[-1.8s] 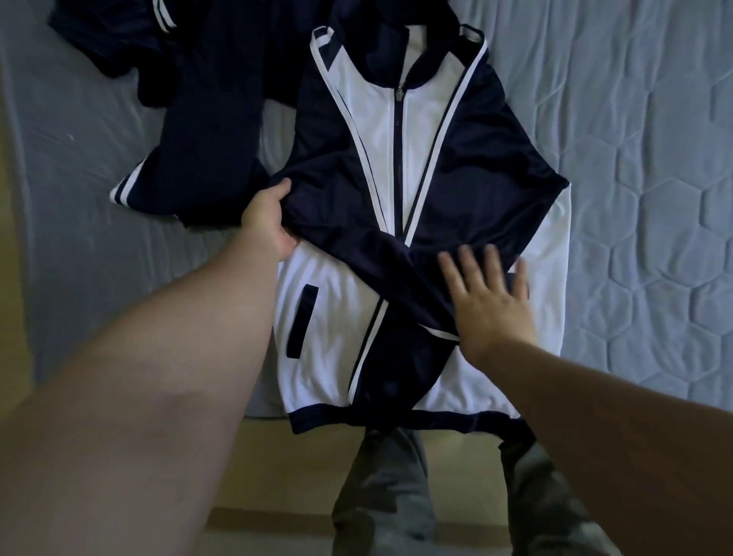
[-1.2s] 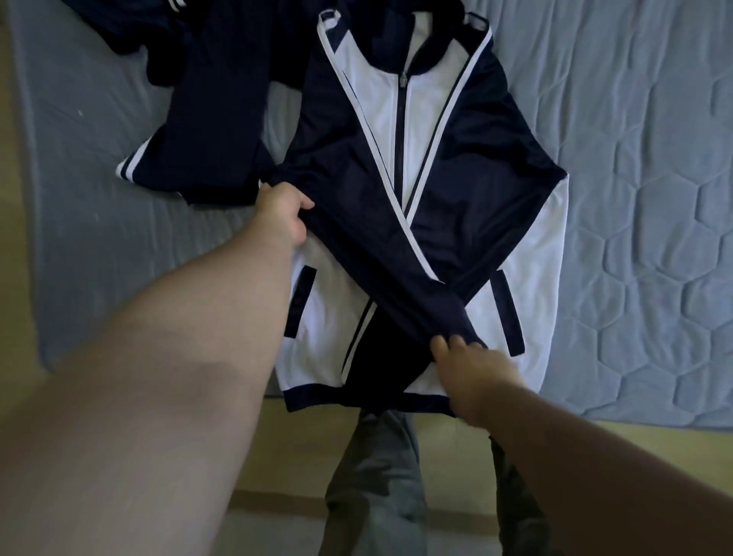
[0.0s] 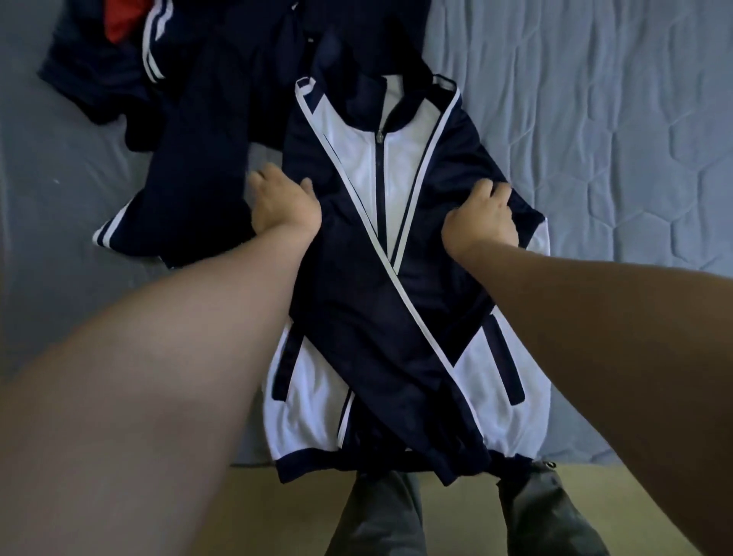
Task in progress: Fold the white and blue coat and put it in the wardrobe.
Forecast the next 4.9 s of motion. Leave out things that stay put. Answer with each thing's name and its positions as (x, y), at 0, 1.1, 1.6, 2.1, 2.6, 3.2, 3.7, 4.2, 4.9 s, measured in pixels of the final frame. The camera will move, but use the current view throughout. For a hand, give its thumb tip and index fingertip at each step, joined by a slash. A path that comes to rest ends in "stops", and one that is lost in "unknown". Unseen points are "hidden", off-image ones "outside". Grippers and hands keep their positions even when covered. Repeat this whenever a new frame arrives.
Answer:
white and navy zip jacket: (399, 275) (398, 267) (402, 311) (402, 356) (402, 360) (404, 350) (395, 307) (403, 304) (404, 316)
left hand: (304, 174)/(273, 172) (266, 73)/(279, 80) (308, 229)/(296, 230) (301, 404)/(308, 395) (313, 435)/(319, 415) (305, 293)/(302, 281) (296, 234)/(285, 205) (390, 319)/(366, 279) (462, 394)/(454, 354)
right hand: (460, 207)/(477, 191) (470, 74)/(470, 71) (472, 214)/(471, 214) (438, 399)/(466, 399) (466, 438)/(451, 413) (498, 264)/(496, 262) (530, 219)/(536, 173) (443, 288)/(451, 245) (530, 264)/(566, 249)

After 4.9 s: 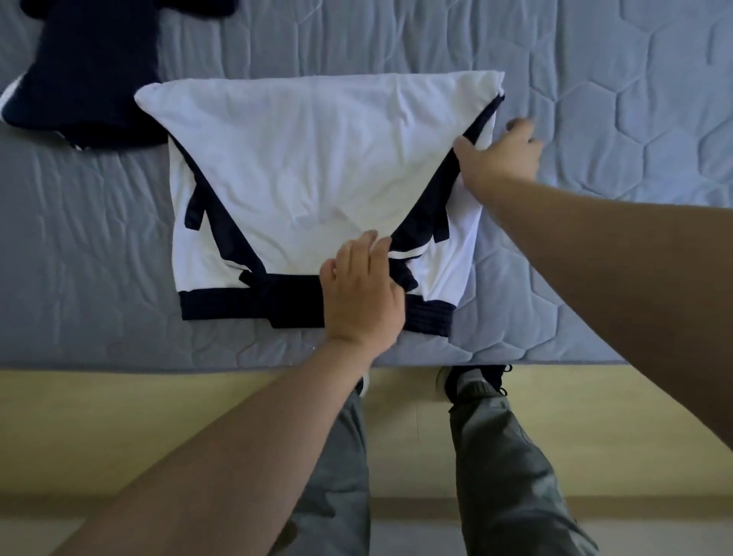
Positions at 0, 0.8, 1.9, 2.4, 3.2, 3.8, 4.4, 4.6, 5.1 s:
white and navy zip jacket: (324, 197) (365, 190) (420, 249) (419, 244) (425, 251) (419, 202) (419, 215) (424, 211) (416, 214)
left hand: (384, 279)/(379, 240) (449, 289)/(429, 233) (371, 350)/(364, 335) (341, 265)/(361, 233) (359, 291)/(409, 263) (370, 217)/(370, 219) (363, 169)/(356, 218) (376, 211)/(374, 207) (377, 176)/(329, 196)
right hand: (460, 137)/(504, 127) (521, 104)/(515, 111) (333, 175)/(363, 156) (521, 270)/(479, 222) (489, 300)/(457, 255) (476, 174)/(487, 212) (486, 170)/(488, 202) (501, 167)/(495, 197) (491, 166)/(504, 193)

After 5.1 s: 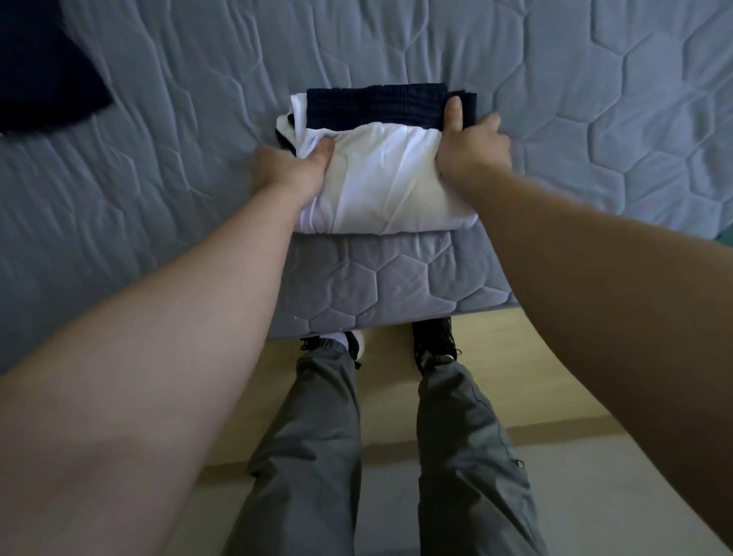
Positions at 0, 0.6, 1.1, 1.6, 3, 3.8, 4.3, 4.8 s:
white and navy zip jacket: (384, 163) (152, 267) hidden hidden hidden hidden hidden hidden

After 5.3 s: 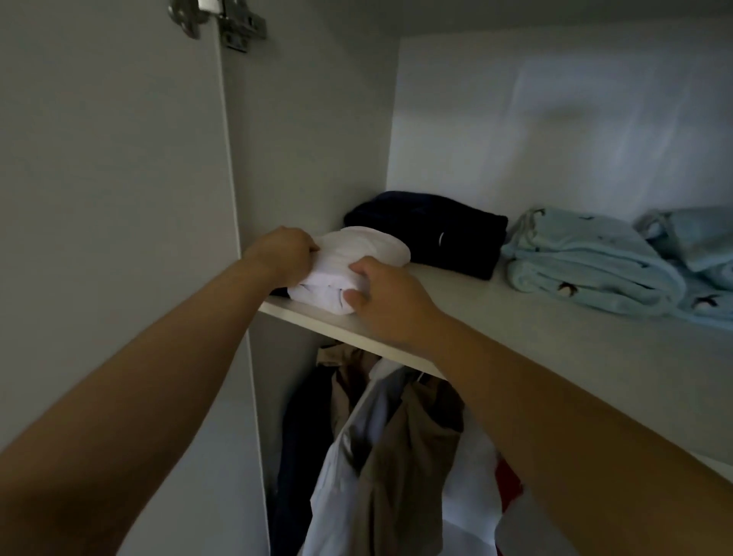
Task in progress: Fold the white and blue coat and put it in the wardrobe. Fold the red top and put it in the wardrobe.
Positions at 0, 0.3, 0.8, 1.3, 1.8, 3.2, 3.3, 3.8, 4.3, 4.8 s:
white and navy zip jacket: (344, 266) (343, 269) (407, 279) hidden hidden hidden hidden hidden hidden hidden
left hand: (308, 250)/(313, 252) (310, 246)/(322, 234) (610, 375)/(624, 378) unknown
right hand: (349, 286)/(352, 265) (360, 273)/(366, 251) (629, 373)/(610, 368) unknown

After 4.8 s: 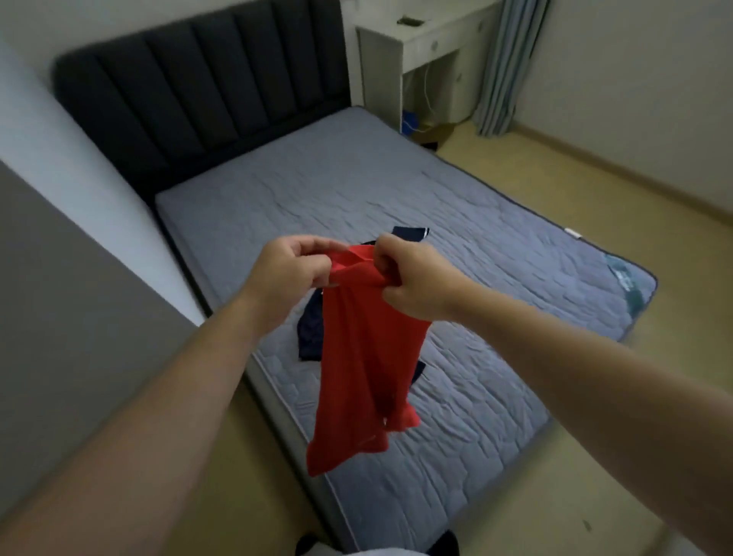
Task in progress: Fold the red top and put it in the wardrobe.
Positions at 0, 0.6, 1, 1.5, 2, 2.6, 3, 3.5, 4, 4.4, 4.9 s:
red polo shirt: (366, 350) (421, 353) (433, 334) (473, 287) (521, 283) (523, 319) (449, 234) (437, 267) (460, 317) (473, 339) (472, 341)
left hand: (324, 274)/(349, 253) (423, 367)/(380, 381) (451, 365)/(453, 357) (488, 285)/(484, 272) (545, 263)/(536, 260) (570, 290)/(553, 281) (472, 215)/(472, 205) (506, 285)/(481, 279) (514, 378)/(513, 379) (526, 420)/(523, 420) (531, 410)/(525, 412)
right hand: (391, 289)/(387, 271) (559, 323)/(565, 346) (662, 233)/(672, 246) (726, 172)/outside (685, 211)/(681, 201) (650, 207)/(640, 197) (580, 117)/(570, 115) (568, 194)/(558, 189) (564, 311)/(556, 315) (592, 338)/(585, 344) (581, 343)/(576, 348)

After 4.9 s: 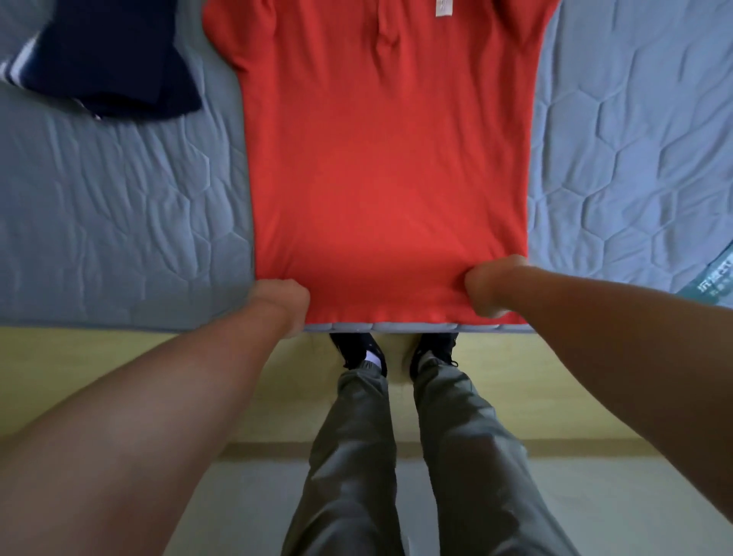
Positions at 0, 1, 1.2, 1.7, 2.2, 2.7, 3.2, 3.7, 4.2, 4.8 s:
red polo shirt: (389, 149) (441, 123) (449, 125) (443, 127) (437, 133) (449, 142) (417, 129) (400, 126) (373, 133) (369, 137)
left hand: (288, 311)/(291, 302) outside outside outside (504, 44)/outside (524, 83)/outside outside outside outside (219, 57)/(201, 55)
right hand: (486, 296)/(476, 292) outside outside/(575, 1) outside outside/(589, 2) outside (510, 46)/(503, 1) (411, 82)/(433, 38) (292, 59)/outside (251, 93)/(263, 0)

